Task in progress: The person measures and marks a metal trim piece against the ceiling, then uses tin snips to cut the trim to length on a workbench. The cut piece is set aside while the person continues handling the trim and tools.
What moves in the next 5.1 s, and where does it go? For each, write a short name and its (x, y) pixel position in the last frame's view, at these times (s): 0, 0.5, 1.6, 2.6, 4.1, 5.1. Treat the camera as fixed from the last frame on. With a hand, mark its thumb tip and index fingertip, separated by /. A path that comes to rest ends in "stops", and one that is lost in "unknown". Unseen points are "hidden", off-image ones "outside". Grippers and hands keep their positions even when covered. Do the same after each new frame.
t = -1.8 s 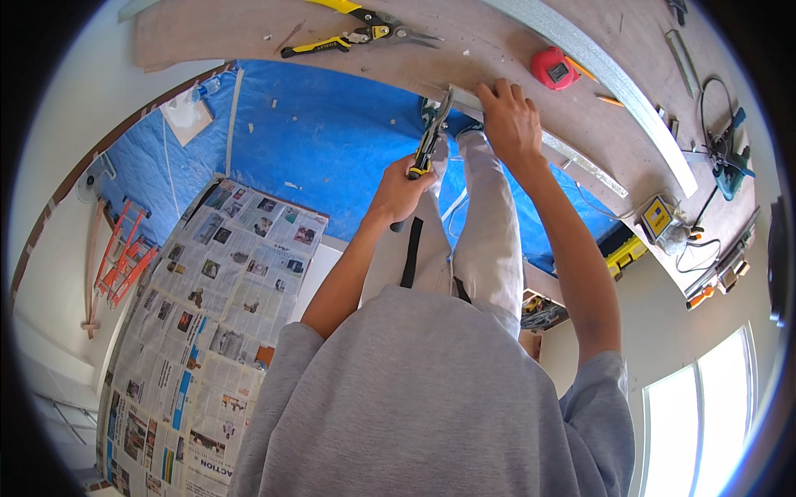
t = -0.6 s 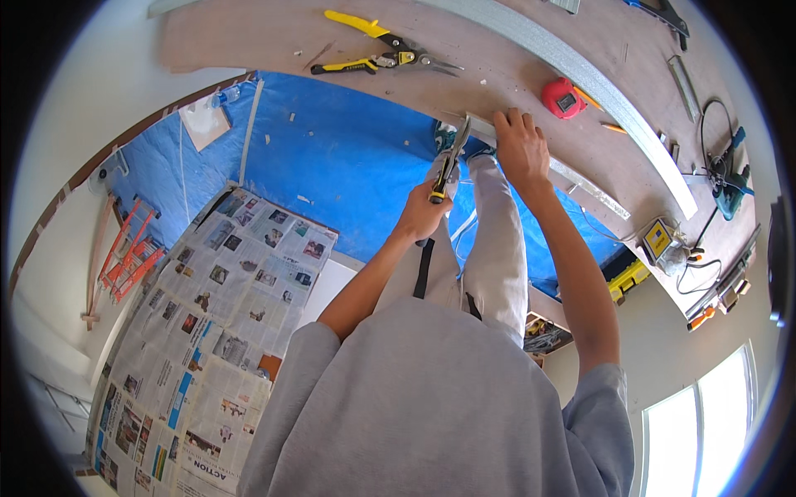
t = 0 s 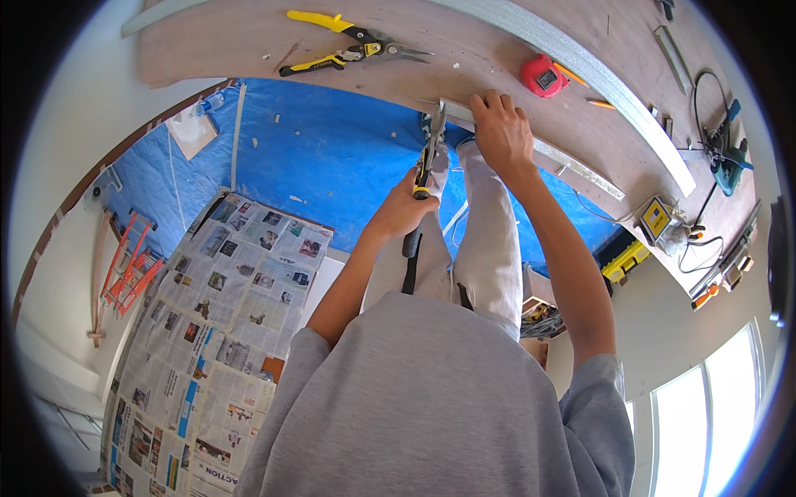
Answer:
short metal trim piece: (541, 148) (539, 148) (539, 150) (539, 149) (523, 125) (450, 99)
yellow and black tin snips: (427, 165) (416, 175) (416, 175) (393, 192) (688, 231) (701, 231)
left hand: (435, 200)/(432, 186) (422, 203)/(429, 191) (418, 204)/(430, 185) (395, 225)/(393, 198) (458, 119)/(424, 118) (388, 96)/(375, 79)
right hand: (483, 116)/(477, 107) (483, 117)/(476, 108) (484, 119)/(471, 106) (483, 118)/(477, 106) (679, 234)/(690, 247) (447, 111)/(440, 82)

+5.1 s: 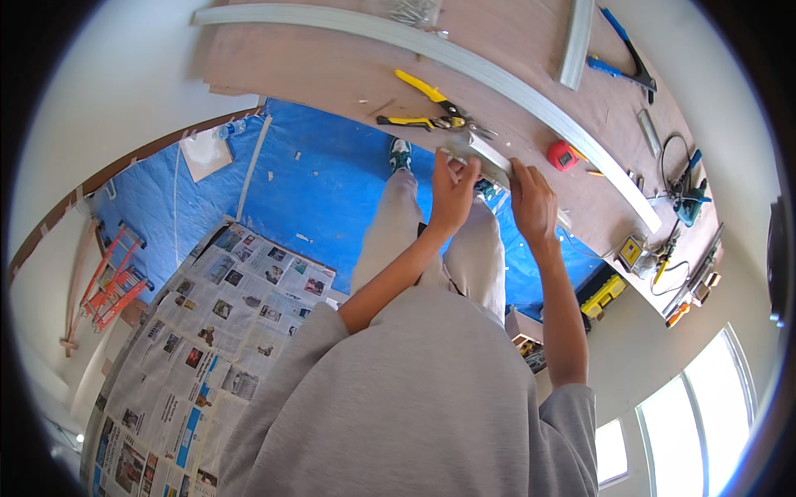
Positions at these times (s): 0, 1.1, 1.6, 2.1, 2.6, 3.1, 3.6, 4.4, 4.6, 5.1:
short metal trim piece: (500, 168) (332, 155) (337, 182) (270, 192) (238, 194) (238, 202) (294, 216) (297, 234) (283, 240) (278, 265)
yellow and black tin snips: (440, 114) (462, 159) (533, 236) (477, 297) (447, 318) (435, 319) (498, 154) (490, 170) stops
left hand: (478, 164)/(463, 147) (343, 175)/(335, 134) (429, 229)/(368, 151) (361, 248)/(281, 198) (314, 242)/(272, 257) (307, 230)/(272, 243) (344, 226)/(331, 186) (343, 257)/(332, 238) (335, 270)/(322, 254) (325, 295)/(315, 265)
right hand: (509, 179)/(509, 159) (448, 162)/(445, 167) (477, 298)/(490, 266) (441, 359)/(467, 282) (418, 378)/(446, 301) (406, 383)/(427, 304) (488, 180)/(520, 153) (393, 276)/(382, 270) (390, 287)/(384, 284) (383, 296)/(385, 285)

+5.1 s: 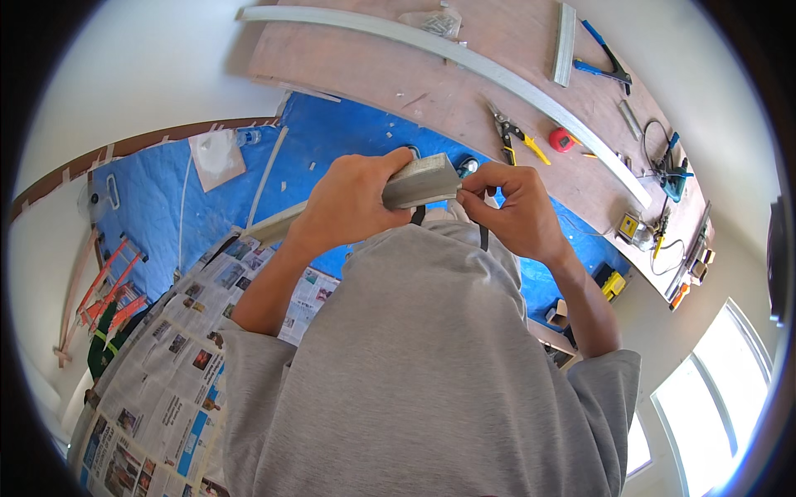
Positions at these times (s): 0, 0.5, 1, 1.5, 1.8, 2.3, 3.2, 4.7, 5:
short metal trim piece: (342, 205) (360, 198) (342, 173) (323, 131) (317, 147) (303, 160) (306, 186) (303, 168) (302, 168)
yellow and black tin snips: (511, 133) (511, 133) (507, 150) (471, 218) (462, 203) (452, 197) (457, 219) (464, 210) (462, 209)
left hand: (405, 207)/(401, 176) (409, 196)/(401, 166) (397, 159)/(385, 131) (390, 133)/(382, 98) (387, 141)/(377, 102) (368, 152)/(370, 101) (368, 188)/(375, 139) (380, 168)/(395, 113) (376, 165)/(399, 110)
right hand: (462, 197)/(459, 194) (481, 170)/(490, 150) (501, 172)/(508, 158) (470, 279)/(466, 205) (459, 261)/(463, 188) (451, 245)/(458, 185) (459, 267)/(460, 216) (458, 262)/(463, 216) (456, 260)/(461, 224)

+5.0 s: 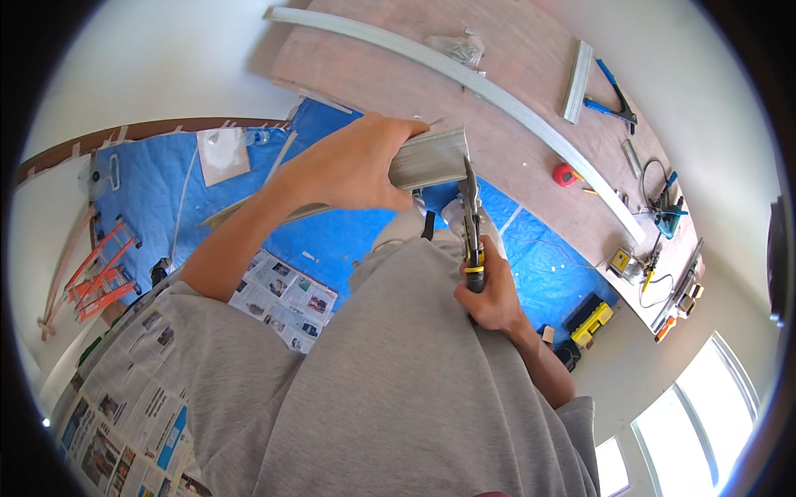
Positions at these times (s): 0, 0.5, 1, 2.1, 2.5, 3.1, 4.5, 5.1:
short metal trim piece: (330, 184) (326, 181) (323, 184) (322, 196) (320, 197) (326, 162) (363, 194) (354, 213)
yellow and black tin snips: (473, 239) (471, 237) (469, 236) (466, 238) (464, 234) (473, 220) (484, 228) (486, 235)
left hand: (401, 191)/(426, 140) (400, 196)/(422, 144) (402, 200)/(422, 148) (397, 211)/(425, 165) (398, 215)/(417, 182) (417, 169)/(429, 118) (427, 197)/(436, 150) (420, 216)/(435, 182)
right hand: (461, 285)/(468, 251) (459, 283)/(467, 250) (454, 280)/(465, 251) (451, 289)/(452, 253) (450, 284)/(454, 253) (453, 267)/(459, 249) (469, 267)/(475, 241) (471, 274)/(481, 253)

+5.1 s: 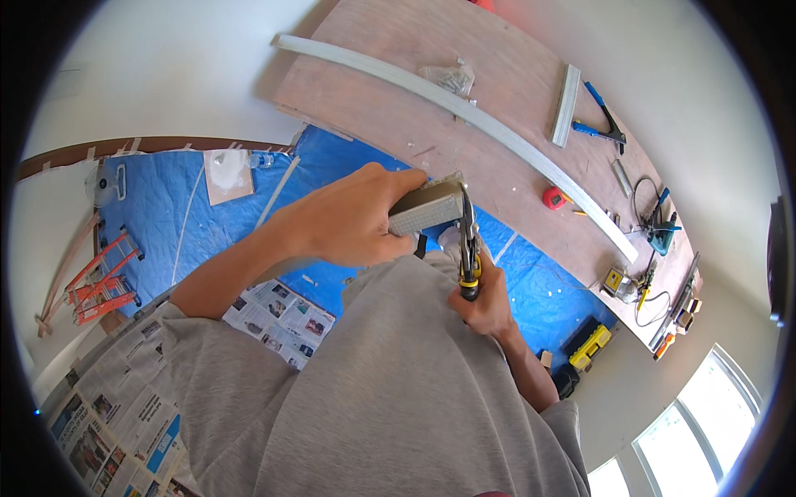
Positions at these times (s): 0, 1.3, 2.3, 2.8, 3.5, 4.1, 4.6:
short metal trim piece: (342, 230) (346, 229) (355, 225) (363, 219) (387, 235) (392, 230) (395, 179)
yellow and black tin snips: (469, 255) (468, 262) (468, 262) (467, 264) (462, 279) (470, 278) (473, 233)
left hand: (400, 233)/(415, 203) (406, 237)/(411, 218) (407, 232)/(413, 216) (411, 233)/(416, 212) (412, 254)/(418, 224) (422, 248)/(428, 218) (441, 194)/(442, 182)
right hand: (455, 291)/(465, 272) (457, 304)/(462, 275) (453, 308)/(460, 278) (451, 312)/(458, 274) (442, 323)/(466, 264) (451, 320)/(469, 267) (457, 269)/(462, 246)

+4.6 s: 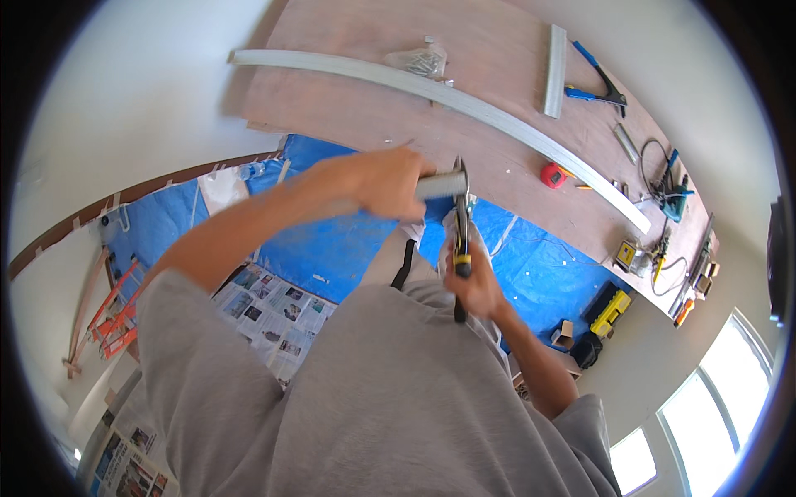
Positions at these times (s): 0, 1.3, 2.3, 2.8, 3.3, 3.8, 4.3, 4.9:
short metal trim piece: (361, 199) (368, 143) (390, 163) (373, 167) (375, 170) (375, 171) (362, 174) (374, 168)
yellow and black tin snips: (461, 236) (451, 188) (455, 209) (443, 207) stops
left hand: (412, 208)/(414, 192) (429, 153)/(419, 144) (457, 172)/(430, 170) (441, 170)/(414, 169) (423, 210)/(423, 207) (420, 222)/(443, 228) (421, 221)/(443, 232) (406, 259)/(394, 259)
right hand: (447, 277)/(451, 251) (437, 209)/(441, 203) (441, 224)/(454, 215) (431, 224)/(443, 217) stops

